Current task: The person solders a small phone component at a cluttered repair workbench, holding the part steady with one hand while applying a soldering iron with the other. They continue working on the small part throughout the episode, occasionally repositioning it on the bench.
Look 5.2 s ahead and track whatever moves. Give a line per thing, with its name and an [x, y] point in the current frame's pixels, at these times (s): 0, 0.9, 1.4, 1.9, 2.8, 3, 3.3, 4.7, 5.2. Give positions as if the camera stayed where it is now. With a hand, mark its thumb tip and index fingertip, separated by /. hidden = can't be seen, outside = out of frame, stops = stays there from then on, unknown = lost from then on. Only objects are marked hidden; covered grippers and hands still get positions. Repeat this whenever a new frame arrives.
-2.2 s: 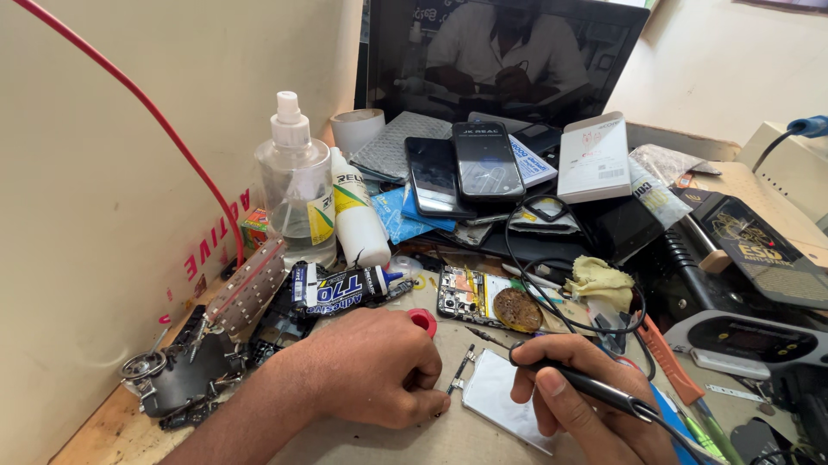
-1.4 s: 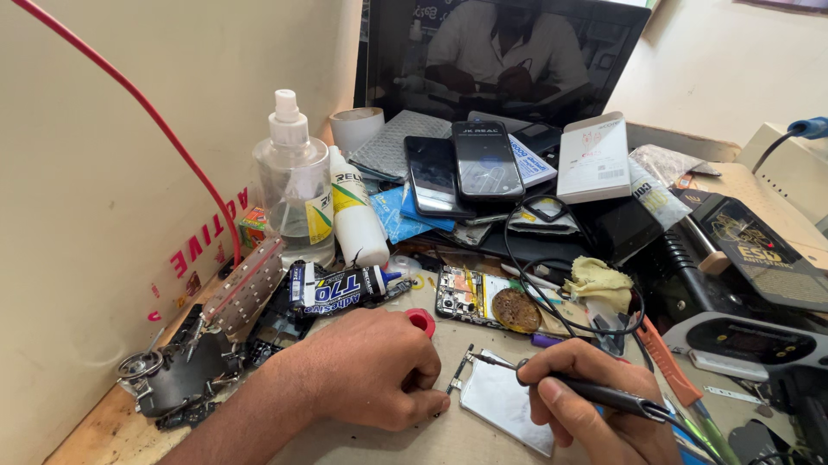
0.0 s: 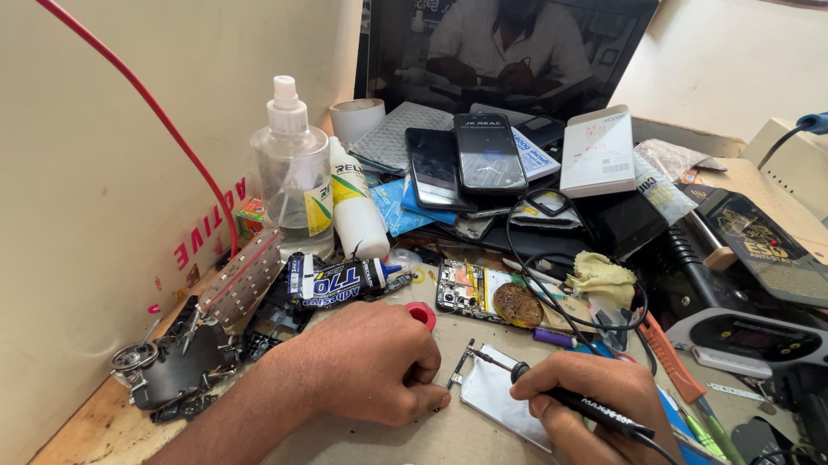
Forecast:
black soldering iron: [567, 398] [582, 373] [582, 361] [582, 360] [581, 367] [579, 373] [572, 395] stops
right hand: [549, 410]/[529, 402] [559, 369]/[542, 363] [565, 346]/[547, 349] [563, 344]/[546, 349] [563, 354]/[544, 354] [557, 365]/[540, 364] [554, 401]/[536, 397] [557, 392]/[544, 396] [555, 391]/[541, 392]

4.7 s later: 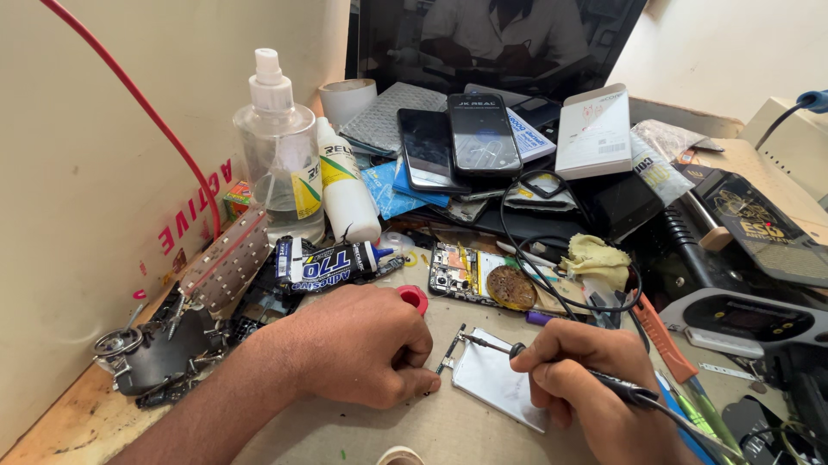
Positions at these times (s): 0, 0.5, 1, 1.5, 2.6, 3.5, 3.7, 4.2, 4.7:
black soldering iron: [569, 368] [566, 372] [575, 325] [565, 328] [571, 325] [574, 319] [572, 320] [565, 323] [560, 327]
right hand: [548, 370]/[535, 374] [546, 368]/[532, 369] [544, 342]/[539, 316] [542, 341]/[530, 320] [544, 334]/[533, 318] [548, 329]/[536, 313] [545, 330]/[532, 314] [534, 338]/[527, 322] [527, 342]/[520, 325]

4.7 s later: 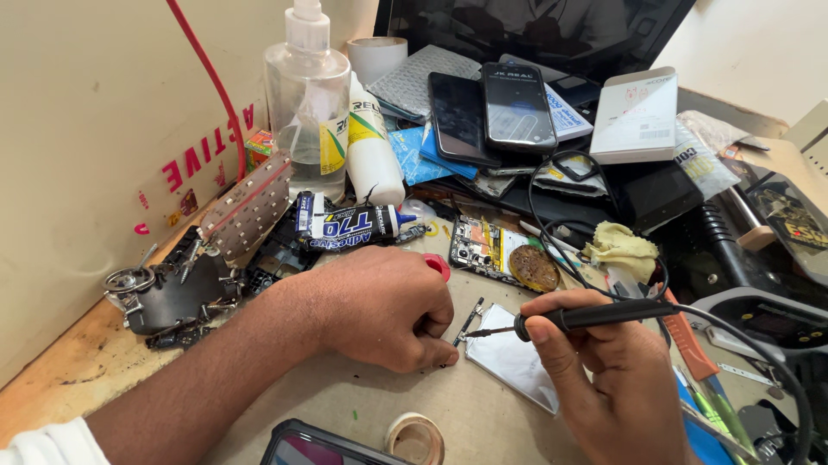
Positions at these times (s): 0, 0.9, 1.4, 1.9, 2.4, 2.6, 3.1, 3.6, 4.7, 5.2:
black soldering iron: [573, 319] [581, 320] [582, 320] [577, 316] [585, 317] [587, 315] [586, 318] [570, 318] [574, 335] [573, 336]
right hand: [538, 331]/[532, 313] [550, 329]/[542, 311] [552, 326]/[543, 309] [541, 330]/[536, 312] [558, 326]/[547, 309] [564, 323]/[550, 306] [556, 328]/[546, 311] [530, 333]/[524, 319] [538, 345]/[528, 325] [539, 342]/[530, 328]

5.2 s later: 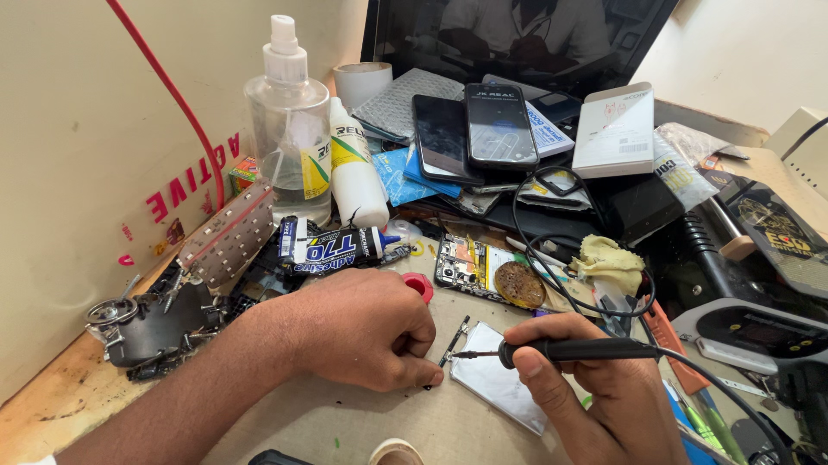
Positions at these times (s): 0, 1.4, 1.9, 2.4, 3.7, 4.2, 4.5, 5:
black soldering iron: [559, 350] [574, 328] [581, 330] [573, 333] [573, 332] [578, 350] stops
left hand: [429, 388]/[384, 372] [430, 387]/[386, 370] [432, 387]/[389, 370] [429, 386]/[387, 369] [434, 389]/[433, 342] stops
right hand: [525, 357]/[517, 343] [540, 335]/[533, 320] [541, 328]/[536, 312] [538, 334]/[533, 321] [540, 338]/[535, 325] [548, 351]/[546, 336] stops

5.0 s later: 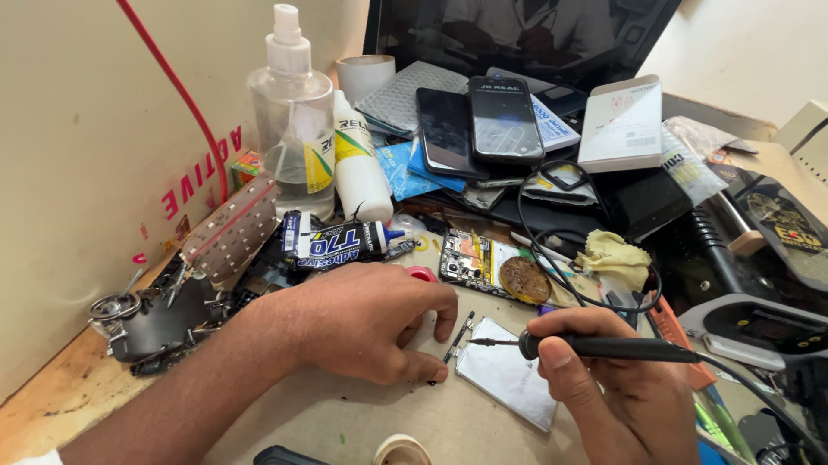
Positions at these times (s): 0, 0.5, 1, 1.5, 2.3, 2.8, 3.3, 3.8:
black soldering iron: [582, 346] [594, 347] [587, 352] [583, 355] [565, 358] stops
right hand: [551, 348]/[548, 330] [560, 339]/[553, 327] [553, 349]/[550, 337] [546, 353]/[545, 337] [535, 366]/[526, 343] [529, 364]/[520, 343] [538, 365]/[530, 341] [532, 362]/[528, 343]

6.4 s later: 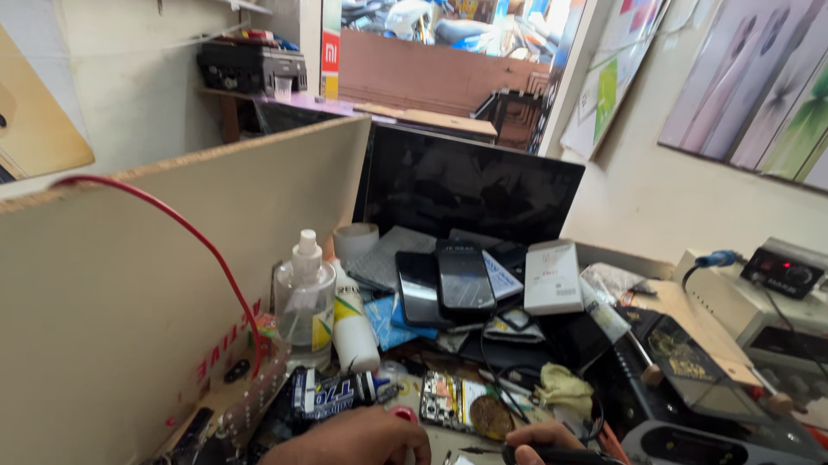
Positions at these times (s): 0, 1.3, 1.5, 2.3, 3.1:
left hand: outside [413, 448]/[421, 419] [412, 434]/[425, 422] [427, 439]/[435, 429] [425, 436]/[430, 429]
right hand: [517, 441]/[521, 436] [539, 449]/[535, 435] [550, 443]/[536, 434] [519, 455]/[512, 448] [514, 458]/[509, 450]

